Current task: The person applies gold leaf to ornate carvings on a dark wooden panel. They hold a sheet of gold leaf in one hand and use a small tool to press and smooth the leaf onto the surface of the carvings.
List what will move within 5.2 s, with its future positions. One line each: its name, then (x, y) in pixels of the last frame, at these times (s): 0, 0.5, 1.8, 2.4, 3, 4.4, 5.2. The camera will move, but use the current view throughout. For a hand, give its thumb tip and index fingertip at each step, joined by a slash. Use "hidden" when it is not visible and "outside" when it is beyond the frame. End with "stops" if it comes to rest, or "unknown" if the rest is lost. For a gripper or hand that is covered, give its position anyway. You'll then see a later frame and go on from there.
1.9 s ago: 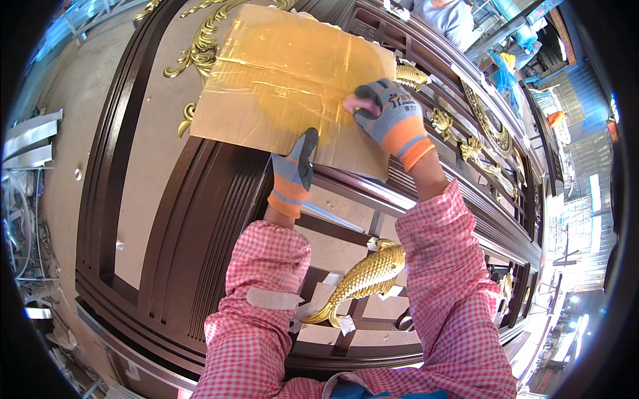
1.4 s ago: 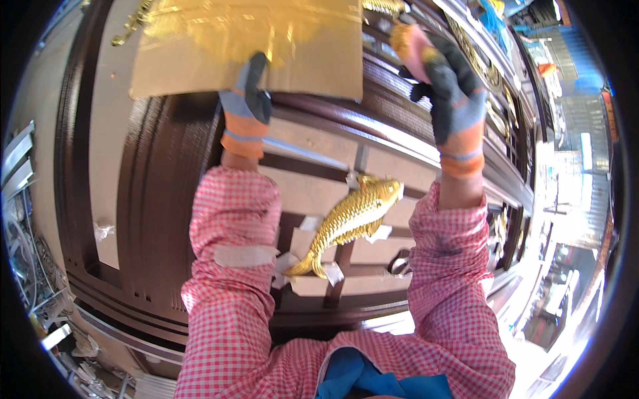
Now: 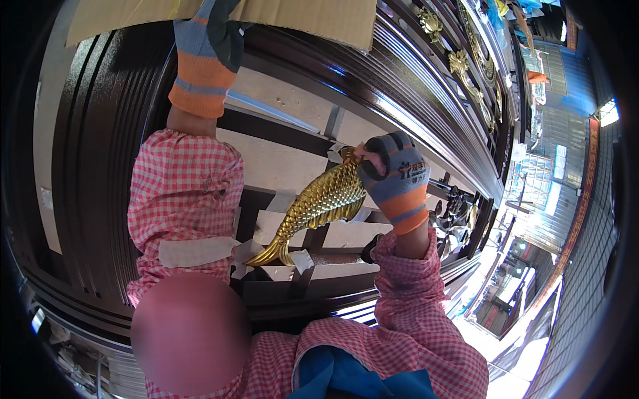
gold-coated cardboard sheet: (225, 8) (225, 10) outside outside stops
small pink sponge applicator: (368, 157) (366, 158) (393, 164) (429, 232) (444, 253) stops
left hand: (227, 9)/outside (231, 6)/outside (214, 35)/outside (211, 29)/outside (210, 28)/outside (207, 19)/outside (201, 21)/outside
right hand: (361, 163)/(362, 152) (359, 167)/(361, 153) (388, 178)/(396, 156) (434, 243)/(432, 216) (454, 250)/(446, 240) (451, 244)/(447, 237) (448, 247)/(444, 235)

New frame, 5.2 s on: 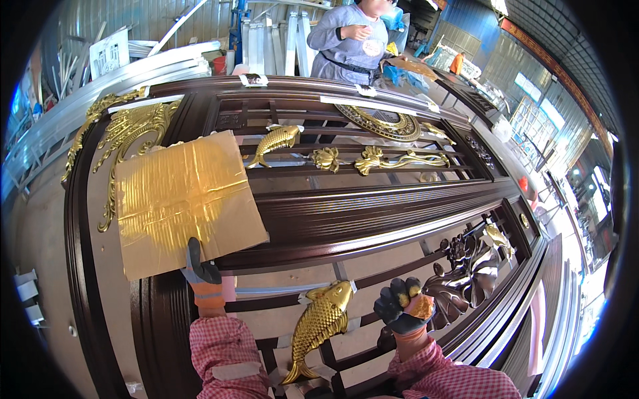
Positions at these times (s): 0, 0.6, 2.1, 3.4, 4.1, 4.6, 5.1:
gold-coated cardboard sheet: (185, 202) (186, 203) (183, 200) (91, 354) (74, 363) hidden hidden
small pink sponge applicator: (420, 307) (420, 307) (446, 325) hidden hidden hidden hidden
left hand: (195, 255)/(193, 238) (198, 256)/(195, 239) (197, 246)/(183, 233) outside/(129, 387) unknown
right hand: (423, 299)/(412, 295) (423, 299)/(413, 295) (456, 315)/(437, 313) unknown

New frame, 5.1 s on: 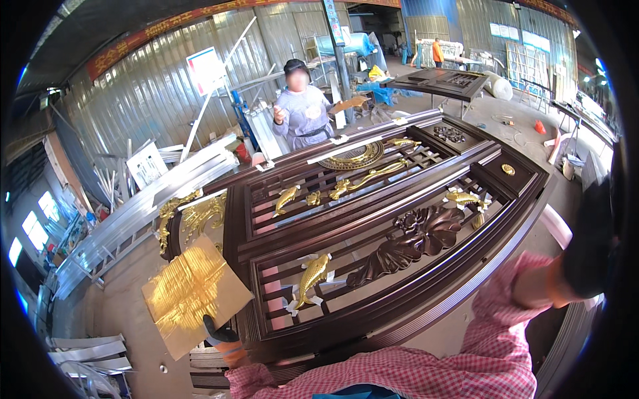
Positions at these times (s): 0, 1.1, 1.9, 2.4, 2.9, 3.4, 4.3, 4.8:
gold-coated cardboard sheet: (195, 295) (202, 307) (226, 284) (241, 268) (239, 259) (233, 249) (237, 247) (239, 248)
small pink sponge applicator: hidden (404, 260) (352, 254) (344, 263) (346, 262) (345, 261) (346, 258) (336, 263)
left hand: (206, 317)/(205, 308) (227, 329)/(215, 325) (251, 308)/(238, 302) (264, 293)/(251, 285) (259, 284)/(249, 276) (253, 272)/(243, 265) stops
right hand: (603, 262)/(603, 212) (415, 255)/(400, 252) (356, 253)/(351, 256) (349, 260)/(343, 262) (350, 260)/(345, 262) (350, 260)/(344, 261) (347, 258)/(345, 255) (336, 268)/(332, 262)

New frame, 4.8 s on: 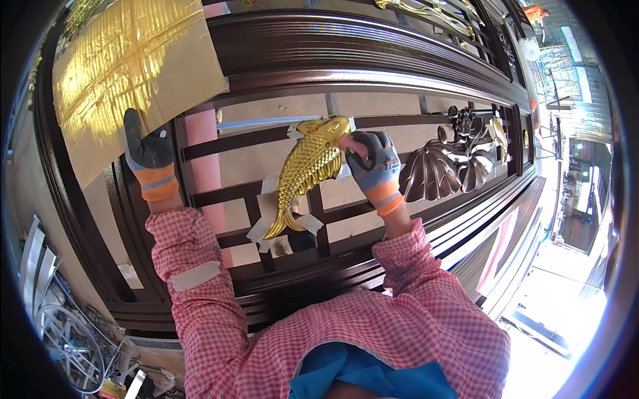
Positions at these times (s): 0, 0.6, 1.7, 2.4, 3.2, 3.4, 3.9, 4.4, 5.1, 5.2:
gold-coated cardboard sheet: (130, 70) (137, 65) (126, 82) (146, 73) (146, 79) stops
small pink sponge applicator: (352, 146) (347, 138) (324, 134) (340, 125) (340, 124) (325, 128) (321, 130) stops
left hand: (155, 125)/(136, 111) (165, 107)/(147, 94) (149, 109)/(135, 97) (156, 88)/(148, 66) (154, 100)/(146, 78) (152, 102)/(146, 78) (149, 103)/(143, 79) (149, 98)/(143, 78) stops
right hand: (349, 154)/(347, 142) (341, 152)/(339, 138) (331, 132)/(326, 121) (337, 131)/(335, 121) (341, 121)/(338, 113) (328, 129)/(325, 119) (320, 134)/(319, 121) (321, 134)/(317, 124) (326, 130)/(319, 121) (327, 124)/(320, 116)

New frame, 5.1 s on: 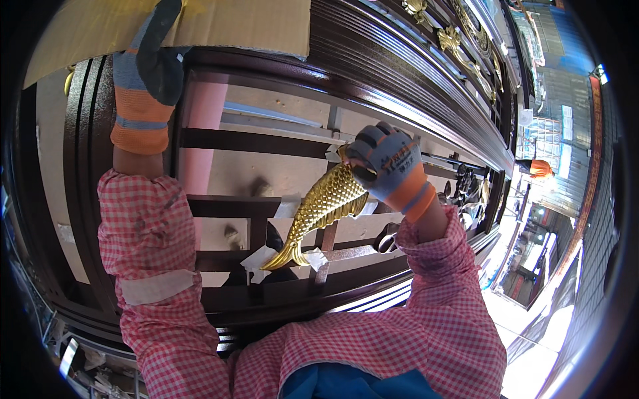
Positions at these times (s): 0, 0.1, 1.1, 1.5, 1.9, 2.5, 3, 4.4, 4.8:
gold-coated cardboard sheet: (168, 12) (165, 13) (166, 11) (171, 23) (171, 20) outside outside outside outside
small pink sponge applicator: (354, 160) (356, 160) (374, 162) (375, 193) (377, 186) (369, 195) (353, 206) (371, 177) (417, 169)
left hand: (163, 36)/(168, 4) (164, 37)/(167, 6) (166, 37)/(164, 6) (169, 35)/(162, 5) (165, 35)/(156, 6) (164, 34)/(165, 6) (145, 35)/(145, 12) (165, 33)/(158, 7) (156, 34)/(150, 8)
right hand: (361, 160)/(359, 148) (365, 154)/(363, 142) (365, 172)/(364, 161) (368, 193)/(367, 184) (373, 192)/(372, 183) (364, 201)/(366, 193) (346, 210)/(352, 198) (360, 183)/(366, 170) (410, 173)/(417, 162)

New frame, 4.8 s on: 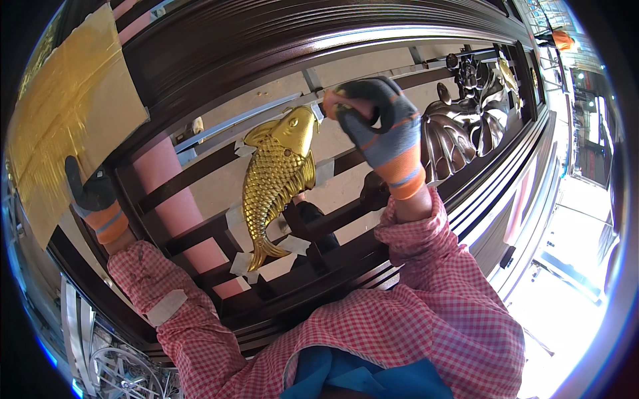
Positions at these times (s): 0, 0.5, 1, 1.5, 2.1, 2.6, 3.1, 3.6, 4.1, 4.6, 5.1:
gold-coated cardboard sheet: (68, 118) (70, 120) (71, 120) (71, 117) (71, 122) (57, 122) (56, 119) (57, 124) (61, 120) (64, 122) (67, 131)
small pink sponge applicator: (344, 105) (333, 144) (336, 142) (330, 122) (318, 114) (394, 75) (373, 88) (350, 114) (314, 139) (305, 169) (316, 171)
left hand: (91, 161)/(76, 152) (93, 160)/(75, 151) (94, 161)/(76, 152) (94, 163)/(77, 154) (93, 163)/(74, 157) (88, 172)/(71, 166) (69, 176)/(65, 163) (74, 172)/(70, 161) (88, 165)/(78, 158) (89, 160)/(80, 151) (92, 151)/(78, 144)
right hand: (339, 114)/(337, 98) (328, 146)/(325, 134) (328, 144)/(327, 134) (324, 128)/(320, 117) (310, 128)/(313, 109) (397, 81)/(395, 65) (375, 101)/(379, 76) (350, 129)/(351, 104) (314, 152)/(311, 141) (305, 173)/(303, 160) (318, 179)/(318, 166)

